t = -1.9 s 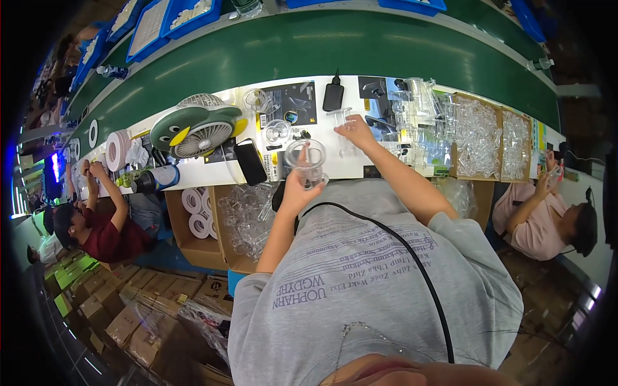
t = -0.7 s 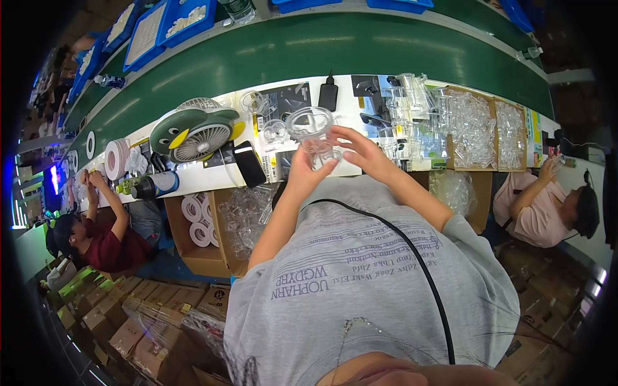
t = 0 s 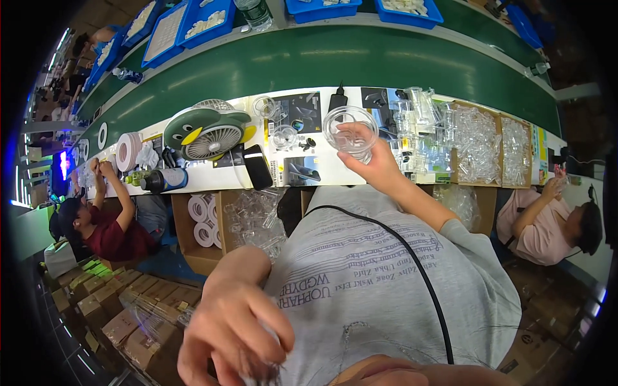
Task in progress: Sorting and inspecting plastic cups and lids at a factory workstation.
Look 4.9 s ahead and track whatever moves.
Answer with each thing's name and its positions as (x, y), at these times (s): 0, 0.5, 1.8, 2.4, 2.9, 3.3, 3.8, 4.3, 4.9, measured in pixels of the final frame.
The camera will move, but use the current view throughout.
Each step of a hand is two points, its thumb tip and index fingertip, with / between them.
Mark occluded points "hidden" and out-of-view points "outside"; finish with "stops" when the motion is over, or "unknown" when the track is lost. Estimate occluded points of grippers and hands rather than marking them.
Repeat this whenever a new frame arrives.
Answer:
clear plastic funnel-shaped lid: (351, 133) (355, 146) (342, 159) (426, 187) (451, 232) (461, 239) (467, 190) (335, 174) (319, 170)
clear plastic rocket-shaped body with side tubes: hidden hidden hidden hidden (485, 190) (478, 171) (375, 120) (231, 146) (238, 146)
left hand: outside outside/(271, 384) outside (392, 165)/(401, 165) (478, 190)/(465, 161) (467, 190)/(460, 165) (339, 141)/(317, 102) (158, 137)/(172, 107) (160, 137)/(175, 101)
right hand: (345, 156)/(343, 130) (347, 155)/(351, 124) (344, 170)/(348, 141) (419, 181)/(425, 174) (438, 226)/(447, 221) (446, 237)/(456, 229) (449, 204)/(456, 177) (333, 187)/(325, 176) (313, 185)/(310, 175)

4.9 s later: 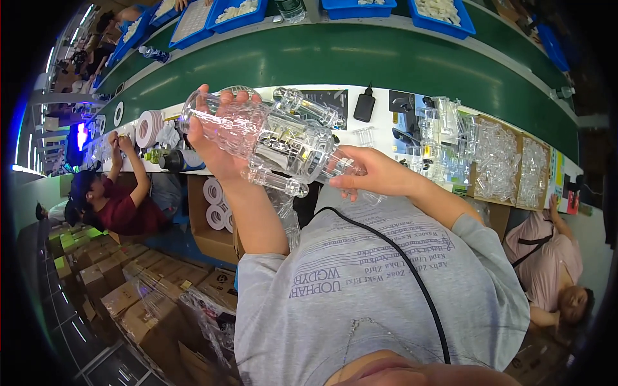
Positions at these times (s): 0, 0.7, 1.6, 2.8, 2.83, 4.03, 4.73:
clear plastic rocket-shaped body with side tubes: (266, 138) (268, 145) (265, 241) (263, 204) (261, 206) (291, 151) (289, 167)
left hand: (187, 122)/(204, 88) (192, 136)/(204, 91) (293, 294)/(239, 224) (278, 245)/(225, 177) (272, 257)/(224, 182) (210, 208)/(215, 135) (256, 194)/(256, 140)
right hand: (335, 184)/(333, 174) (340, 191)/(336, 172) (341, 207)/(337, 187) (346, 195)/(345, 170) (345, 194)/(345, 166) (333, 180)/(338, 145) (339, 192)/(339, 159)

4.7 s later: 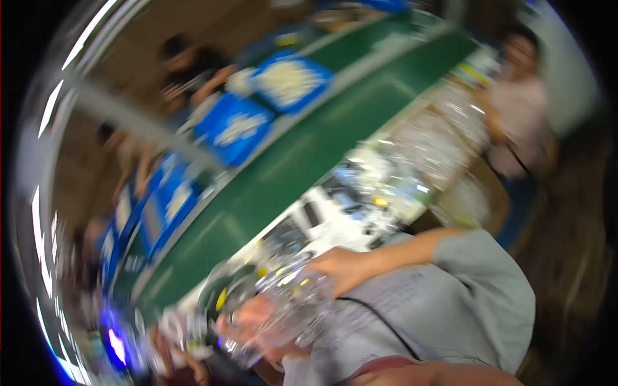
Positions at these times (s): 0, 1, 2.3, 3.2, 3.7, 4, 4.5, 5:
clear plastic funnel-shaped lid: hidden hidden (207, 230) (206, 237) (199, 249) stops
clear plastic rocket-shaped body with side tubes: (278, 309) (307, 335) (232, 206) (231, 217) (218, 233) stops
left hand: (261, 339)/(241, 312) (339, 355)/(295, 342) (238, 206)/(231, 188) (238, 206)/(230, 191) (301, 223)/(294, 210) (311, 284)/(305, 276) (326, 283)/(319, 278) (343, 273)/(342, 271)
right hand: (329, 296)/(312, 275) (338, 289)/(329, 276) (397, 246)/(394, 234) (383, 253)/(378, 242) (347, 242)/(347, 222) (340, 243)/(338, 224) (343, 237)/(341, 222) (342, 236)/(340, 221)

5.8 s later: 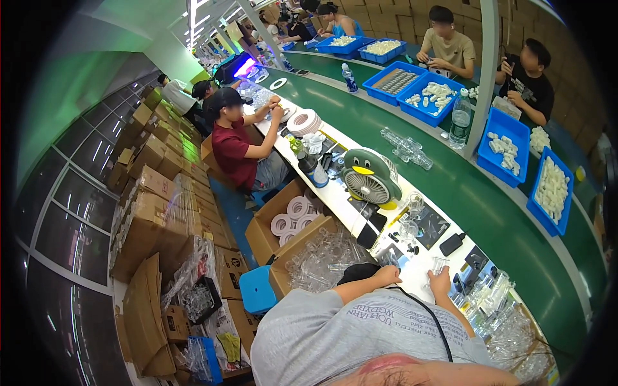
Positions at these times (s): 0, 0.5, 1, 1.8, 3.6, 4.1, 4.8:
tall clear plastic cup: (437, 268) (437, 268) (437, 269) (506, 286) hidden (520, 301) (435, 286)
right hand: (429, 273)/(443, 270) (429, 273)/(443, 270) (429, 273)/(442, 271) (490, 280)/(507, 277) unknown

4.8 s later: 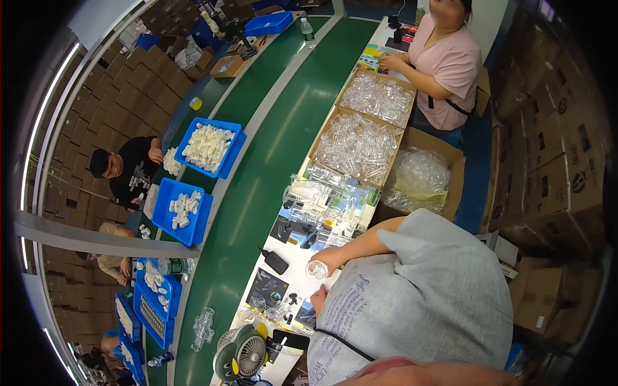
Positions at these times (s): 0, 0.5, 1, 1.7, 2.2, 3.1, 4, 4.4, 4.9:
tall clear plastic cup: (318, 269) (318, 271) (319, 269) (327, 258) stops
left hand: (324, 285)/(329, 294) (322, 286)/(330, 294) (322, 285)/(330, 292) (329, 277)/(335, 284) stops
right hand: (329, 279)/(311, 271) (326, 277)/(311, 269) (328, 271)/(312, 265) (331, 266)/(318, 258) stops

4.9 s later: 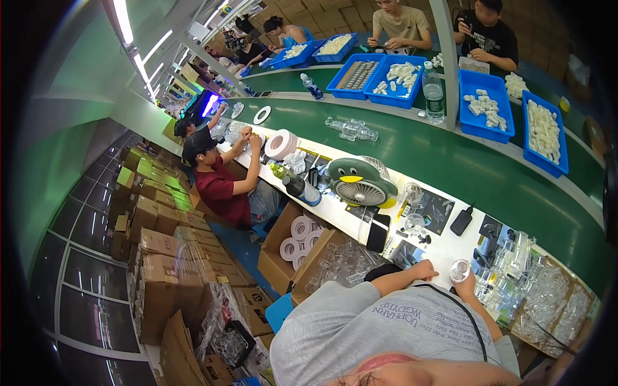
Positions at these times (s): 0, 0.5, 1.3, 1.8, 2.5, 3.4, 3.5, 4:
tall clear plastic cup: (460, 271) (455, 267) (494, 255) (482, 265) (482, 266) (484, 264) (484, 260) (562, 269)
left hand: (438, 274)/(429, 279) (435, 271)/(426, 277) (488, 289)/(510, 228) (478, 299)/(500, 234) (477, 301)/(494, 235) (483, 297)/(497, 235) (485, 288)/(496, 230) (454, 236)/(456, 234)
right hand: (452, 276)/(460, 266) (446, 278)/(455, 263) (481, 269)/(506, 247) (476, 273)/(500, 252) (473, 273)/(498, 249) (467, 271)/(492, 245) (468, 265)/(493, 241) (544, 271)/(550, 271)

